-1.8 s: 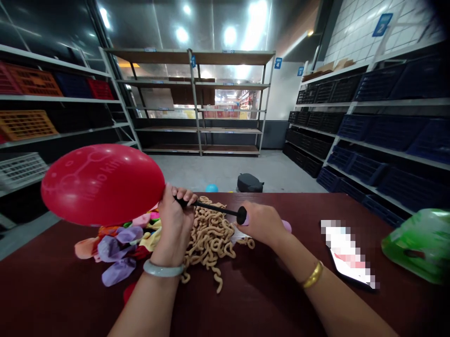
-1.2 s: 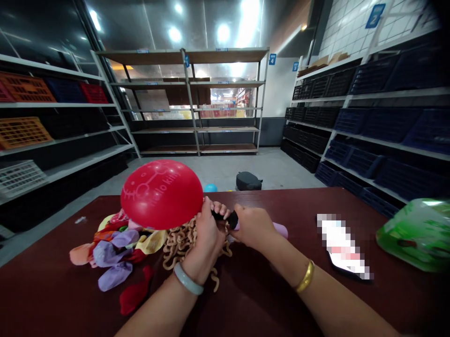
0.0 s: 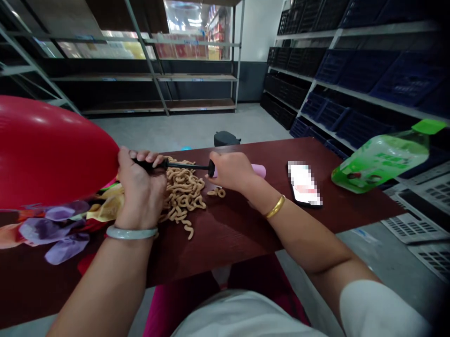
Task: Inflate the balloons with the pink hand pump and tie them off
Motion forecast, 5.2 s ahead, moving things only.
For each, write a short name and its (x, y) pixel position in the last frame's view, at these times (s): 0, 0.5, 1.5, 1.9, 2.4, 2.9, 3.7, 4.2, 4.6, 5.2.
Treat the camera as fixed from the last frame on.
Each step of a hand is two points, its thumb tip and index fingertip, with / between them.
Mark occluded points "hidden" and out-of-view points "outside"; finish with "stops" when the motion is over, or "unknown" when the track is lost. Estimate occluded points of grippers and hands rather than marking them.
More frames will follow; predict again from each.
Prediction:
red Hello Kitty balloon: (49, 152) (91, 133) (76, 135) outside outside (75, 141) (63, 138) (142, 134) (132, 133) (196, 102)
pink hand pump with black nozzle: (219, 169) (211, 177) (215, 178) (211, 175) (217, 172) (214, 177) (236, 161) (250, 172) stops
left hand: (132, 146)/(133, 159) (171, 149)/(175, 165) (174, 150)/(179, 165) (143, 141)/(146, 156) (122, 141)/(130, 158) (169, 151)/(176, 164) (141, 144)/(150, 135) (194, 157)/(204, 152) (187, 154)/(199, 153) (214, 168)/(210, 185)
right hand: (208, 176)/(214, 163) (197, 184)/(205, 170) (204, 182)/(210, 171) (199, 181)/(209, 169) (204, 180)/(214, 167) (197, 184)/(201, 164) (223, 167)/(227, 158) (200, 167)/(201, 159) (203, 166)/(201, 166) (198, 162)/(194, 161)

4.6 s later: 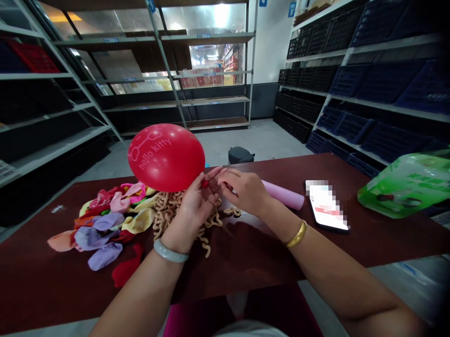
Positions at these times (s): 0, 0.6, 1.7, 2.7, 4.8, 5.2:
red Hello Kitty balloon: (167, 157) (218, 131) (164, 115) (139, 145) (153, 122) (182, 151)
left hand: (208, 173)/(218, 172) (232, 187)/(228, 203) (149, 162)/(147, 168) (166, 161)/(172, 170) (190, 173)/(181, 179) (185, 167)/(183, 174)
right hand: (222, 185)/(220, 184) (219, 182)/(215, 181) (198, 194)/(197, 195) (177, 160)/(185, 162) unknown

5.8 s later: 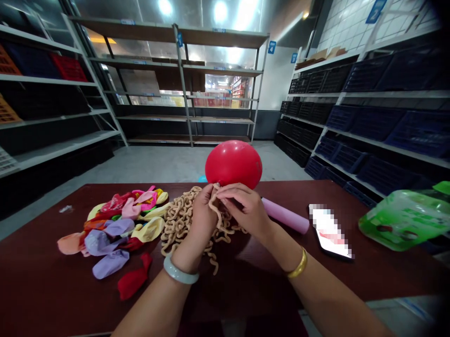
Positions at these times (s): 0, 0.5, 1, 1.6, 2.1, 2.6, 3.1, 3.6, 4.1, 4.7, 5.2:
red Hello Kitty balloon: (233, 165) (219, 161) (232, 168) (220, 161) (222, 156) (229, 152) (228, 153) (228, 154) (222, 151) (220, 156) (218, 161)
beige curly balloon tie: (214, 206) (228, 206) (229, 205) (228, 206) (230, 207) (230, 203) (233, 204) (227, 208) (228, 207) (247, 198) (236, 193)
left hand: (222, 190)/(225, 192) (225, 195)/(226, 201) (228, 191)/(230, 194) (226, 193)/(229, 199) (228, 195)/(232, 200) (229, 194)/(234, 198) (231, 195)/(235, 198) (231, 196)/(235, 196) (230, 195)/(234, 201) (243, 199)/(246, 206) (231, 195)/(235, 197)
right hand: (225, 200)/(216, 198) (231, 195)/(230, 195) (232, 191)/(231, 194) (230, 196)/(230, 196) (232, 196)/(235, 196) (235, 195)/(235, 195) (236, 195)/(236, 196) (233, 195)/(232, 192) (234, 194)/(235, 196) (249, 179)/(250, 186) (231, 189)/(231, 191)

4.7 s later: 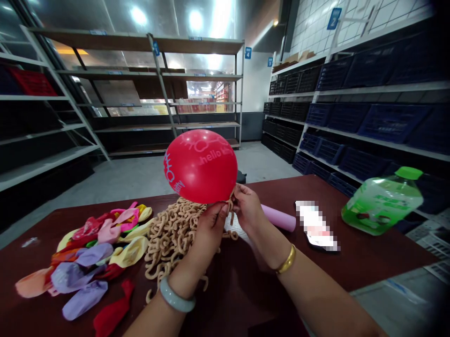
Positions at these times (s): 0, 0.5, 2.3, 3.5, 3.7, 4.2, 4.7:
pink hand pump with black nozzle: (266, 214) (266, 214) (266, 214) (243, 205) (212, 213) (219, 216) (226, 212)
beige curly balloon tie: (232, 205) (221, 201) hidden hidden hidden hidden hidden
pale yellow balloon: (131, 252) (131, 252) (182, 194) (163, 202) (157, 202) (167, 204) (181, 201)
left hand: (227, 207)/(232, 213) (216, 204)/(221, 205) (156, 196)/(169, 185) (170, 195)/(174, 192) (158, 196)/(163, 193) (177, 192)/(184, 193) (196, 195)/(198, 197)
right hand: (231, 185)/(234, 192) (214, 198)/(216, 200) (185, 182)/(188, 182) (242, 210)/(243, 196) (216, 218)/(218, 199) (219, 222)/(221, 206) (221, 220)/(221, 202)

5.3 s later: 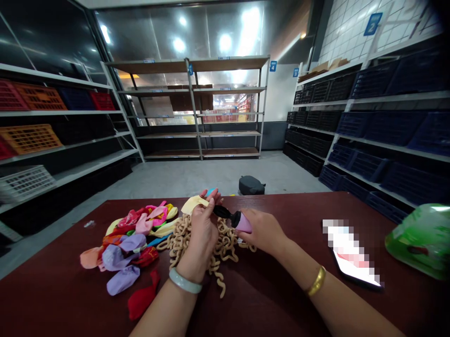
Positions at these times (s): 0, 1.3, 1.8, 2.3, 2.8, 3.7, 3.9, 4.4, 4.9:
pink hand pump with black nozzle: (244, 223) (245, 223) (249, 221) (249, 218) (251, 218) (250, 220) stops
pale yellow balloon: (192, 205) (183, 212) (202, 206) (194, 205) (202, 208) (206, 208) (204, 206) (199, 207) (171, 194)
left hand: (216, 198)/(208, 191) (201, 195)/(201, 190) (219, 200)/(218, 196) (207, 196)/(213, 193) (220, 200)/(223, 200) (223, 203)/(227, 201) (224, 203)/(226, 197) (213, 200)/(218, 199) (196, 194)/(196, 197)
right hand: (238, 231)/(240, 213) (239, 232)/(239, 214) (242, 230)/(242, 211) (241, 227)/(242, 207) (243, 226)/(244, 206) (241, 228)/(243, 209) stops

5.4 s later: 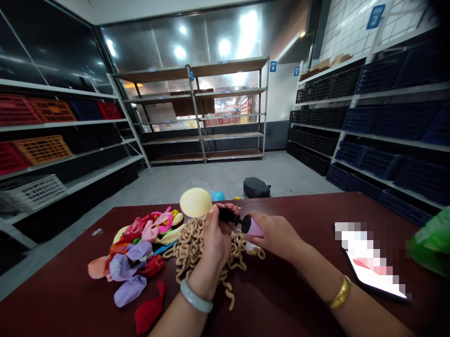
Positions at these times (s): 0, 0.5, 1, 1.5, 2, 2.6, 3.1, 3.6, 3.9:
pale yellow balloon: (195, 202) (174, 201) (170, 199) (187, 197) (156, 200) (186, 198) (147, 202) (195, 200) (192, 199)
left hand: (217, 206)/(222, 207) (201, 200)/(202, 204) (200, 201)/(201, 206) (212, 203)/(211, 209) (188, 199)/(190, 204) (213, 204)/(214, 210) (182, 199)/(184, 204) (226, 209)/(228, 213) (222, 206)/(223, 212)
right hand: (249, 236)/(248, 215) (244, 243)/(245, 220) (249, 236)/(253, 224) (243, 240)/(247, 227) (251, 238)/(253, 225) (244, 241)/(248, 228) (254, 238)/(256, 224) (249, 240)/(253, 226) (246, 241)/(250, 227)

